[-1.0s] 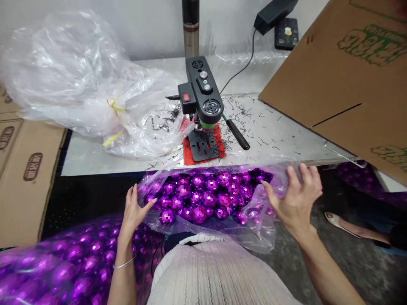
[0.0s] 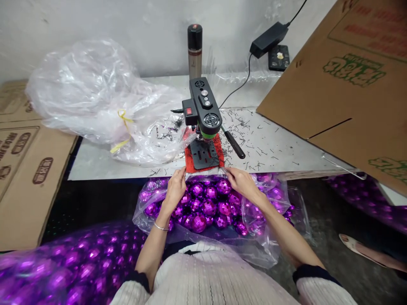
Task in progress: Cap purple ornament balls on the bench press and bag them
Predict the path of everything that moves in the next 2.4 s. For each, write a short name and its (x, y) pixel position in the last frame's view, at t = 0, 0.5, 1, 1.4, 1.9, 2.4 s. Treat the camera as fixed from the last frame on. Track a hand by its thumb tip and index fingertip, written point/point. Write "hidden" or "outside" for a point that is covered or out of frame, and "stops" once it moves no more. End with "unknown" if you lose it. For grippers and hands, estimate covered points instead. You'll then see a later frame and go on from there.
left hand: (183, 175)/(188, 167) (190, 184)/(195, 180) (194, 185)/(196, 180) (198, 184)/(201, 178) (199, 183)/(204, 177) (194, 184)/(198, 179)
right hand: (227, 173)/(222, 170) (227, 171)/(221, 170) (229, 176)/(223, 175) (235, 182)/(232, 188) (238, 189)/(237, 194) (243, 185)/(243, 189)

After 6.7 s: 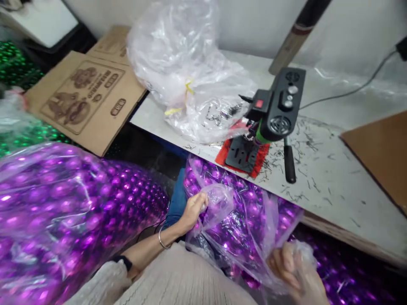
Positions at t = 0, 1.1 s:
open plastic bag of purple balls: (235, 220) (237, 260)
left hand: (206, 191)/(205, 205) (176, 237)/(188, 256)
right hand: (294, 248)/(288, 268) outside

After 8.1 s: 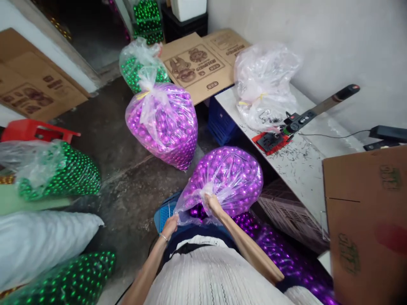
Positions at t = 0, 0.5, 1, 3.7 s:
open plastic bag of purple balls: hidden (216, 197) (207, 199) (218, 195)

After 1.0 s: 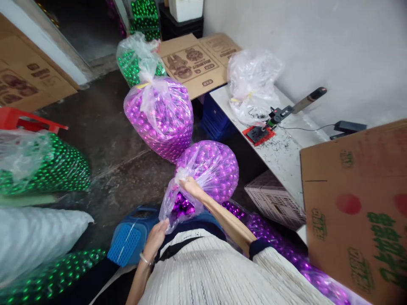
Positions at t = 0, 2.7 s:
open plastic bag of purple balls: (205, 176) (213, 175)
left hand: (172, 217)/(168, 227) (179, 170)/(183, 170)

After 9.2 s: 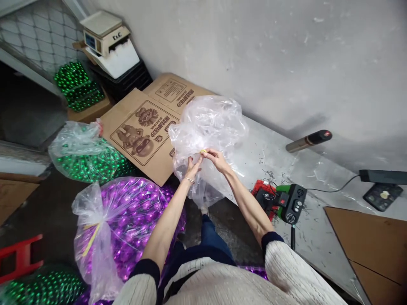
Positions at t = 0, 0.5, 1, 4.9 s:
crumpled clear plastic bag: (209, 142) (213, 142) (215, 143) (199, 179)
yellow tie strip: (203, 152) (209, 156) (210, 156) (199, 215)
left hand: (202, 156)/(194, 152) (210, 162)/(204, 163) (213, 158)/(206, 157) unknown
right hand: (202, 153)/(202, 154) (221, 158)/(219, 152) (213, 157)/(212, 162) (202, 183)/(205, 176)

